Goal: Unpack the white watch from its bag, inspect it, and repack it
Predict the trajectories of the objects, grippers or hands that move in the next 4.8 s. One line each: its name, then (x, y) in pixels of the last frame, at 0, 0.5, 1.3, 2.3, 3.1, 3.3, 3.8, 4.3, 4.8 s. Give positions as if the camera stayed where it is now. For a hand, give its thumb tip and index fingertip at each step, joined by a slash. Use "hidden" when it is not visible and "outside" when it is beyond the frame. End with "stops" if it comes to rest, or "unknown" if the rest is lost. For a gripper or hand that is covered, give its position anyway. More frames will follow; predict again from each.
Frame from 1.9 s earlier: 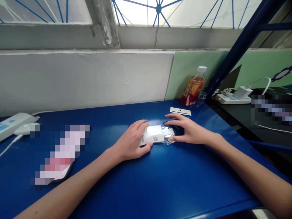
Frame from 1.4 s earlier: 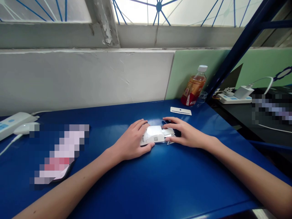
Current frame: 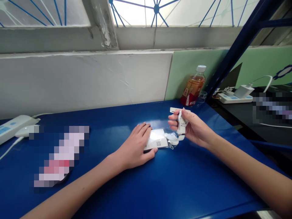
white wristwatch: (182, 122) (172, 121) (157, 122) (157, 121) (158, 119) stops
left hand: (156, 150)/(154, 130) (165, 151)/(167, 137) (163, 131)/(173, 143) (159, 130)/(172, 142) (160, 131)/(171, 139) (163, 132)/(172, 141) stops
right hand: (180, 109)/(173, 115) (172, 106)/(159, 108) (156, 106)/(142, 107) (160, 105)/(140, 111) (156, 104)/(147, 105) (154, 112)/(143, 106) (155, 114)/(145, 106) (155, 115)/(145, 105) (160, 102)/(147, 105)

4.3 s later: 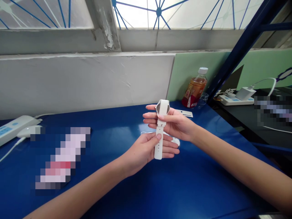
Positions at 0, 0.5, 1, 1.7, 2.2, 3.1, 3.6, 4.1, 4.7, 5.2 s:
white wristwatch: (161, 121) (160, 121) (171, 107) (161, 127) (161, 127) (154, 120) (164, 135) (174, 127) (174, 131) (171, 133)
left hand: (166, 132)/(175, 141) (166, 133)/(174, 140) (153, 121)/(163, 124) (170, 135)/(174, 144) (167, 132)/(171, 140) (160, 125)/(163, 128) (160, 141)/(163, 134) (164, 151)/(161, 127) (159, 145)/(158, 129) (160, 146)/(158, 131)
right hand: (157, 117)/(148, 107) (162, 103)/(149, 107) (177, 88)/(174, 100) (165, 99)/(145, 112) (170, 96)/(146, 111) (159, 112)/(150, 107) (173, 137)/(166, 133) (180, 124)/(177, 124) (179, 126)/(177, 128) (177, 136)/(169, 133)

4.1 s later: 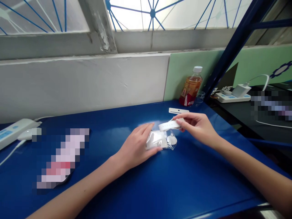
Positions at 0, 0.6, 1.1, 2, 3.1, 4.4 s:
white wristwatch: (170, 125) (170, 129) (167, 132) hidden hidden hidden
left hand: (162, 149)/(158, 125) (156, 143)/(155, 128) (157, 144)/(155, 129) (158, 146)/(157, 130) (160, 150)/(156, 129) (159, 150)/(157, 131)
right hand: (175, 122)/(173, 122) (175, 124)/(173, 126) (174, 134)/(166, 131) (169, 136)/(166, 135) (175, 130)/(169, 125) (170, 146)/(159, 137)

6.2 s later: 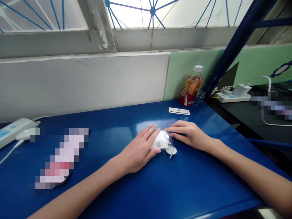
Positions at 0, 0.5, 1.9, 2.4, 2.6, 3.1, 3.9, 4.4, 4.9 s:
white wristwatch: hidden (172, 129) (162, 138) stops
clear plastic bag with white card and round tag: (161, 141) (170, 133) (162, 142) (162, 141) (162, 141) (161, 140) (160, 138) stops
left hand: (160, 149)/(161, 130) (157, 147)/(153, 123) (161, 160)/(156, 127) (161, 159)/(155, 127) (161, 159)/(156, 127) (155, 149)/(155, 125) (156, 149)/(153, 128) (156, 149)/(151, 129) (155, 148)/(154, 130)
right hand: (173, 134)/(165, 132) (180, 119)/(178, 118) (172, 157)/(164, 123) (172, 157)/(164, 124) (172, 156)/(164, 124) (170, 140)/(163, 127) (172, 145)/(164, 126) stops

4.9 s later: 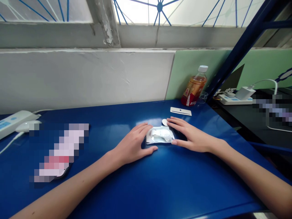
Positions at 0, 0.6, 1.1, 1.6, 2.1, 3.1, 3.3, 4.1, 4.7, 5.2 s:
white wristwatch: (162, 135) hidden hidden hidden hidden hidden hidden hidden (171, 130) (173, 134)
left hand: (155, 147)/(155, 128) (149, 136)/(152, 122) (156, 145)/(152, 125) (157, 146)/(158, 128) (157, 146)/(157, 129) (153, 145)/(154, 129) (158, 147)/(154, 127) (158, 144)/(156, 129) (156, 141)/(153, 127) (157, 143)/(155, 127)
right hand: (173, 144)/(165, 123) (174, 133)/(169, 129) (173, 132)/(167, 125) (168, 141)/(162, 128) (171, 134)/(163, 129) (176, 130)/(167, 131) (176, 132)/(166, 131) (172, 141)/(165, 134) (177, 132)/(173, 130) (172, 142)/(166, 133)

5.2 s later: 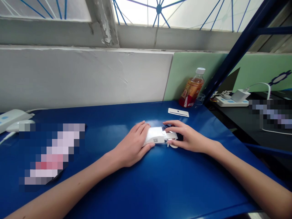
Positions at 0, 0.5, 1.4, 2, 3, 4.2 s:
white wristwatch: (170, 135) (171, 130) (194, 121) (163, 115) (151, 118) (150, 119)
left hand: (154, 144)/(152, 128) (154, 143)/(152, 128) (155, 148)/(151, 127) (165, 142)/(165, 142) (155, 126)/(165, 133) (153, 129)/(164, 135)
right hand: (169, 143)/(164, 134) (175, 134)/(170, 130) (197, 106)/(192, 115) (163, 98)/(150, 101) (154, 96)/(138, 104) (154, 99)/(137, 106)

